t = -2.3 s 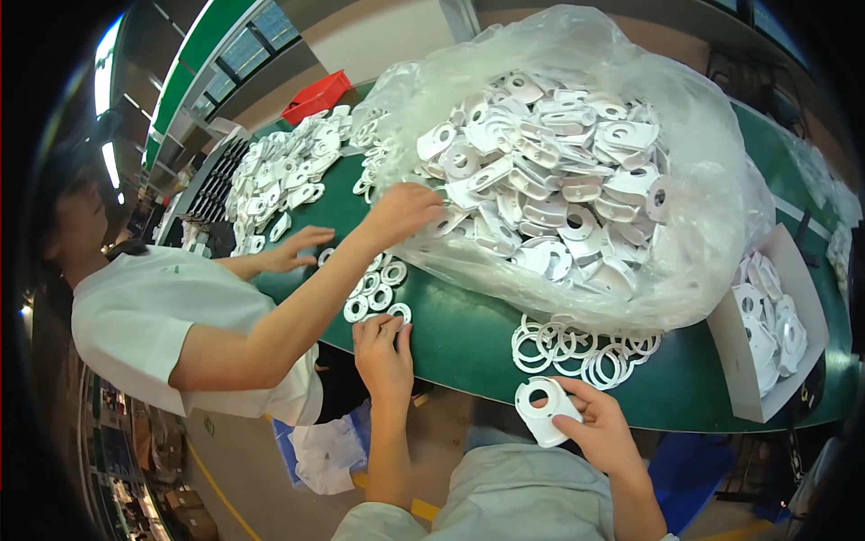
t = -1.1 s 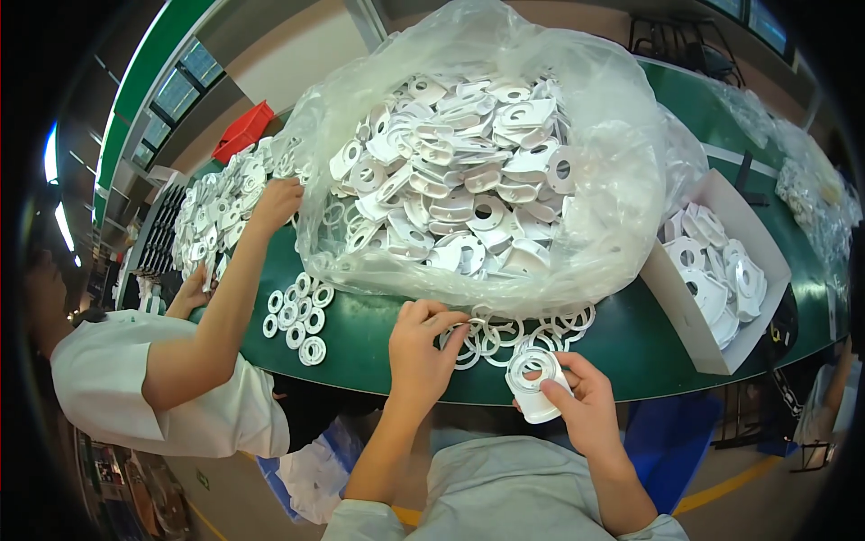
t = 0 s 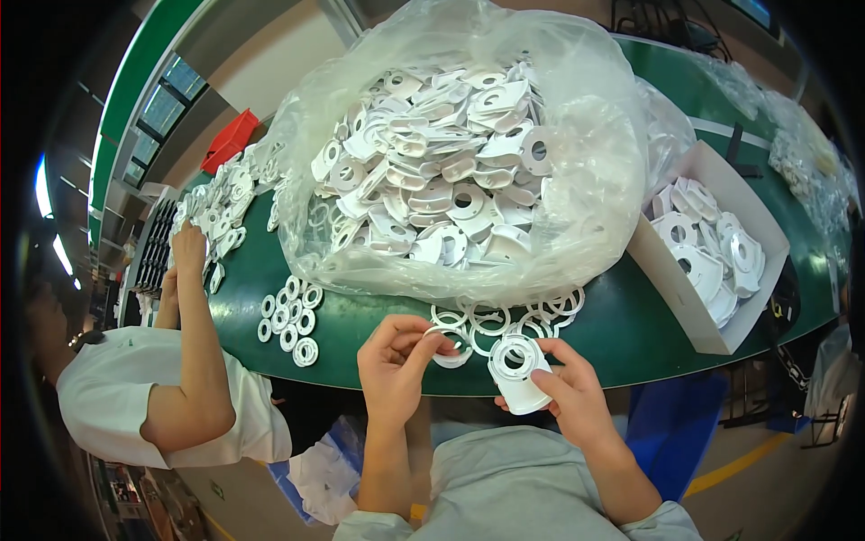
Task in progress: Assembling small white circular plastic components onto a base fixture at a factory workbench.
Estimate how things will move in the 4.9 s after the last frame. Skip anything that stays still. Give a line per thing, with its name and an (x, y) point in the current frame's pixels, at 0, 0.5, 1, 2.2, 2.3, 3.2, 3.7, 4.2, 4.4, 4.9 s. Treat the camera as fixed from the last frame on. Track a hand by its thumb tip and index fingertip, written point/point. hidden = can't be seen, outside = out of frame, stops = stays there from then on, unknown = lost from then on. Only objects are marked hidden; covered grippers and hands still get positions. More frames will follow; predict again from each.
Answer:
white round insert: (514, 357) (506, 363) (499, 364) (501, 364) (499, 365) (520, 369) (517, 372) (518, 375) (519, 378) (511, 383)
white split retaining ring: (446, 339) (451, 327) (494, 361) (501, 363) (499, 363) (519, 365) (517, 370) (518, 375) (519, 378) hidden
left hand: (435, 336)/(431, 313) (436, 337)/(442, 302) (485, 378)/(489, 367) (471, 400)/(511, 391) (469, 397)/(510, 390) (496, 376)/(500, 354) (493, 376)/(494, 363) (504, 387)/(510, 362) (506, 388)/(508, 364) (508, 387)/(506, 357)
right hand: (534, 376)/(523, 347) (525, 383)/(514, 353) (518, 396)/(506, 354) (518, 403)/(514, 352) (516, 403)/(513, 354) (525, 382)/(529, 353) (530, 376)/(526, 357) (522, 377)/(513, 372) (520, 380)/(513, 378) (533, 361)/(518, 376)

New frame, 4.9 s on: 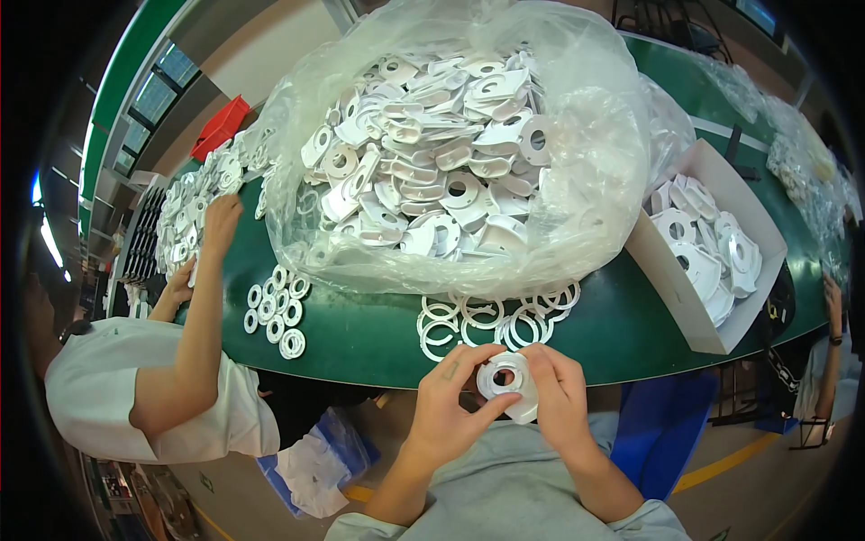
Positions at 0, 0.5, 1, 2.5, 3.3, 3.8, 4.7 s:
white plastic base plate: (512, 385) (583, 372) (749, 238) hidden hidden hidden hidden
white round insert: (504, 377) (578, 364) hidden hidden hidden hidden hidden
white plastic base plate: (461, 191) (461, 191) (460, 191) (481, 367) (515, 381) (493, 387) (486, 377)
white round insert: (292, 344) (292, 344) (292, 344) (463, 369) (500, 375) (480, 378) (470, 367)
white split retaining ring: (439, 341) (439, 341) (439, 341) (439, 341) (439, 341) (389, 344) (467, 364)
left hand: (501, 382)/(499, 351) (484, 332)/(484, 314) (449, 215)/(449, 206) (453, 394)/(452, 381) (431, 352)/(415, 336) (387, 350)/(374, 344) (470, 400)/(478, 383)
right hand: (527, 356)/(511, 370) (604, 363)/(597, 342) (756, 234)/(763, 216) (505, 359)/(487, 344) (515, 380)/(510, 349) (501, 379)/(489, 356) (496, 384)/(480, 350)

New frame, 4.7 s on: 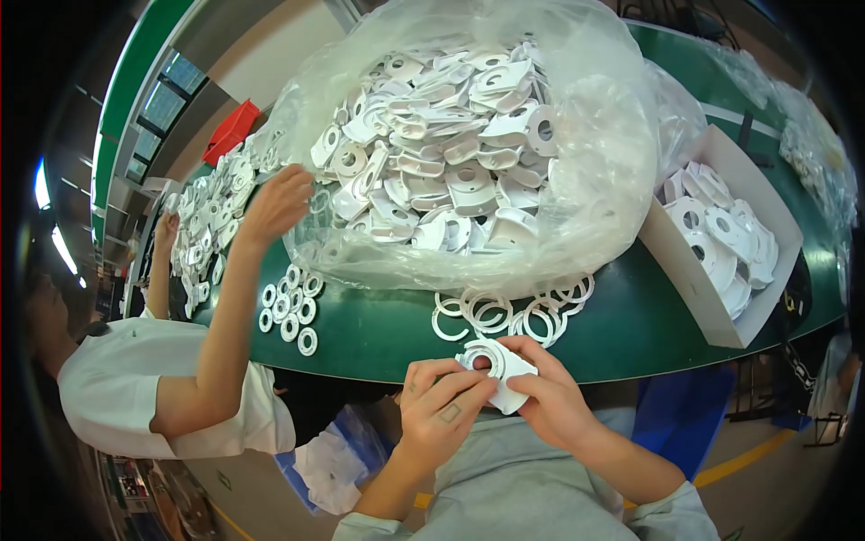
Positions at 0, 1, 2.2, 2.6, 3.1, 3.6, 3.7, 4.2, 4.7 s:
white plastic base plate: (499, 373) (511, 372) (520, 375) (521, 381) (515, 386) (509, 376) (509, 376) (639, 344) (769, 199)
white round insert: (482, 362) (493, 364) (509, 366) (514, 375) (510, 380) (494, 371) (492, 371) (617, 338) hidden
white split retaining ring: (480, 360) (494, 365) (514, 362) (520, 374) (515, 378) hidden hidden hidden hidden
left hand: (483, 396)/(491, 379) (490, 399)/(499, 381) (484, 380)/(488, 360) (493, 386)/(488, 360) (493, 386)/(487, 374) (487, 388)/(482, 342) (487, 389)/(481, 344) (477, 336)/(473, 316) (457, 223)/(461, 203)
right hand: (509, 380)/(494, 345) (514, 372)/(509, 348) (511, 383)/(510, 363) (512, 382)/(511, 372) (507, 387)/(504, 383) (523, 360)/(502, 355) (520, 376)/(502, 354) (651, 350)/(652, 312) (768, 238)/(781, 171)

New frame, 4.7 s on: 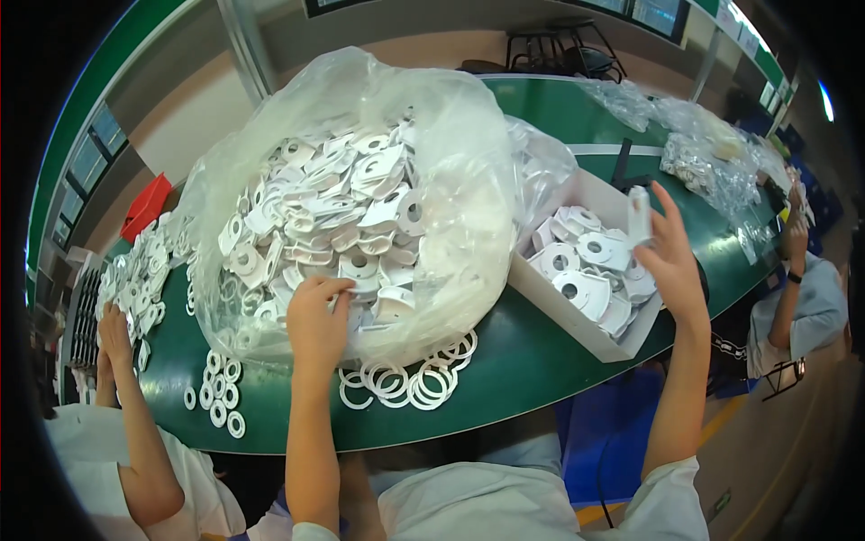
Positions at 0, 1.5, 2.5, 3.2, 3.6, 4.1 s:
white plastic base plate: (359, 269) (418, 412) (437, 410) (446, 403) (446, 401) (439, 403)
white round insert: (236, 425) (354, 414) (416, 400) (427, 394) (427, 390) (420, 392)
white split retaining ring: hidden (356, 373) (356, 373) (355, 363) (342, 366) (371, 391)
left hand: (351, 301)/(353, 282) (363, 435)/(357, 426) (383, 419)/(382, 399) (347, 353)/(353, 342) (332, 365)/(332, 350) (361, 372)/(359, 355)
right hand: (643, 255)/(650, 191) (423, 428)/(401, 394) (433, 411)/(417, 391) (443, 405)/(428, 386) (442, 402)/(427, 383) (435, 401)/(418, 386)

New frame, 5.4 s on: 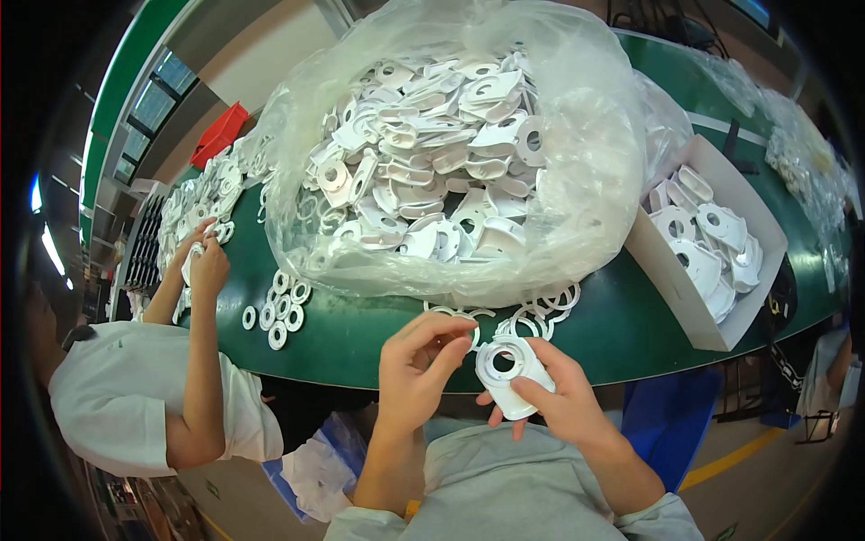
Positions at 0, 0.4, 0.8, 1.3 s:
white split retaining ring: (464, 334) (503, 362) (509, 361) (513, 364)
left hand: (465, 341)/(471, 323) (486, 377)/(488, 347) (486, 371)/(487, 353) (489, 377)/(491, 358)
right hand: (515, 378)/(497, 348) (517, 374)/(504, 361) (510, 373)/(502, 365) (532, 355)/(508, 367)

